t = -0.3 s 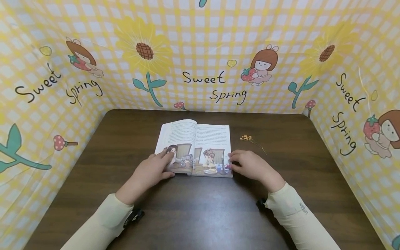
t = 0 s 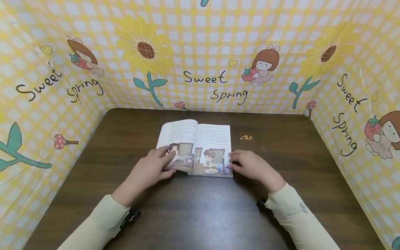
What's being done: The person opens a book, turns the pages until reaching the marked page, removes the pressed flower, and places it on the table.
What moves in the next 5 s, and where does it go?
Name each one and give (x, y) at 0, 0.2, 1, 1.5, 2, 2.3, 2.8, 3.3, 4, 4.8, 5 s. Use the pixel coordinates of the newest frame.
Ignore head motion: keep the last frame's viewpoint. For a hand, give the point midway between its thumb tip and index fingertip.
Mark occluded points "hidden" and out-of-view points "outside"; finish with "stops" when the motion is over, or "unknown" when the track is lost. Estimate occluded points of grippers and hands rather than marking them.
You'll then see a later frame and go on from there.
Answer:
illustrated paperback book: (194, 149) (195, 148) (195, 145) (195, 145) (195, 144) (198, 143) (203, 144) (210, 144) (212, 144) (211, 147) (211, 148)
left hand: (170, 161) (167, 155) (155, 143) (155, 147) (160, 144) (169, 142) (178, 143) (197, 146) (213, 151) (223, 162) (225, 164)

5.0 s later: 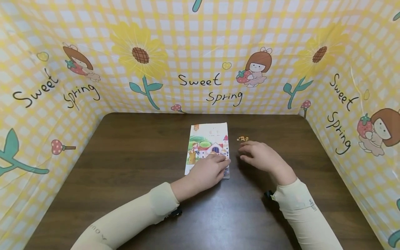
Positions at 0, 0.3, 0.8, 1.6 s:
left hand: (221, 165) (222, 167) (222, 171) (221, 174)

